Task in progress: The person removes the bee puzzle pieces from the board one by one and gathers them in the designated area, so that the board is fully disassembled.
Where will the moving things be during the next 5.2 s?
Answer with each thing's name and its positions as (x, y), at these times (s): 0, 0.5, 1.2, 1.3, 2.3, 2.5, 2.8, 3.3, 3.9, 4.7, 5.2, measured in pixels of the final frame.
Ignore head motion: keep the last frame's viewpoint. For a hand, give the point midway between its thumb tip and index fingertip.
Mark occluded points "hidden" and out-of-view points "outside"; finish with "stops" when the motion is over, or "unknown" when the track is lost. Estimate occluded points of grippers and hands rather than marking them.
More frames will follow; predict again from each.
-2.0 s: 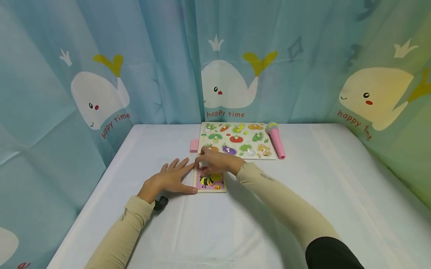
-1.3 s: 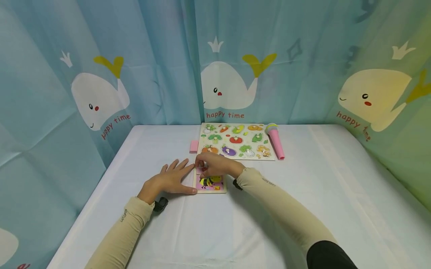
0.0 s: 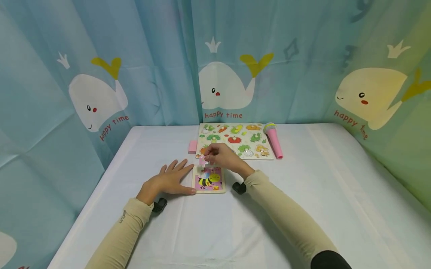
pink corner jigsaw piece: (202, 161) (219, 155) (235, 149) (241, 148) (283, 138) (290, 141) (293, 144) (291, 151) stops
right hand: (213, 157) (229, 152) (246, 147) (251, 145) (295, 134) (301, 136) (304, 140) (303, 147) (308, 145) (268, 133) (234, 147)

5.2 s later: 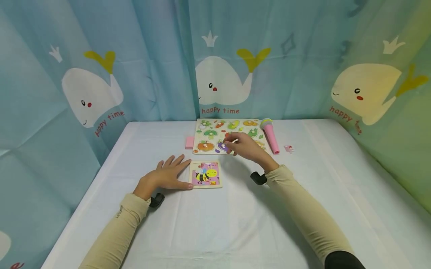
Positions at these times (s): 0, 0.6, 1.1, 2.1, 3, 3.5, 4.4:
right hand: (232, 143) (210, 163) (209, 167) (210, 169) (211, 164) (214, 165) (215, 163)

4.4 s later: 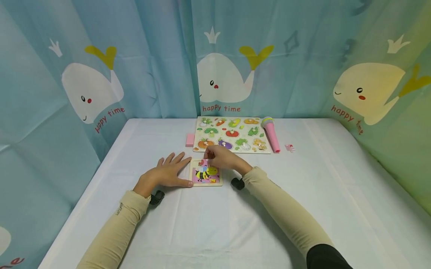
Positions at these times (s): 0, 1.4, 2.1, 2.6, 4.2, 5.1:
pink jigsaw piece with red flower: (204, 164) (210, 155) (226, 149) (241, 146) (280, 137) (297, 137)
right hand: (215, 161) (223, 153) (238, 148) (253, 143) (293, 135) (309, 135)

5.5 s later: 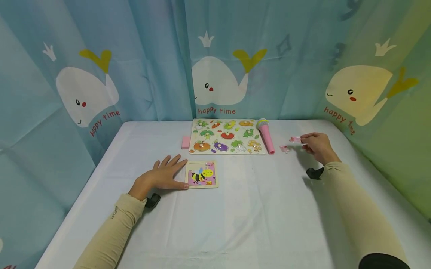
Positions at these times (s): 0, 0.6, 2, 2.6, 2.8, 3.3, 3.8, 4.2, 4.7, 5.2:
pink jigsaw piece with red flower: (296, 140) (297, 148) stops
right hand: (309, 139) (311, 145) (299, 127) (265, 126) (255, 130) (236, 140) (222, 152) (217, 162) (216, 169) (216, 170)

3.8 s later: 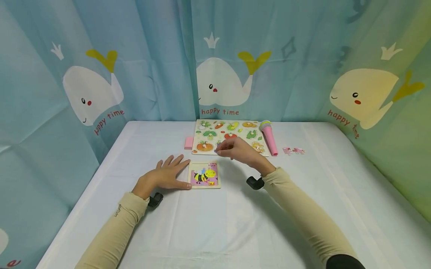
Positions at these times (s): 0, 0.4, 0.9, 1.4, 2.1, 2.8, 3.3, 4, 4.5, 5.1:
pink jigsaw piece with yellow tab: (213, 166) (213, 166) (213, 168) (213, 167) (213, 166) (211, 163) (214, 157) (225, 149) (235, 147) (248, 145)
right hand: (225, 153) (220, 163) (219, 169) (219, 171) (219, 168) (221, 160) (223, 154) (235, 147) (245, 144) (257, 142)

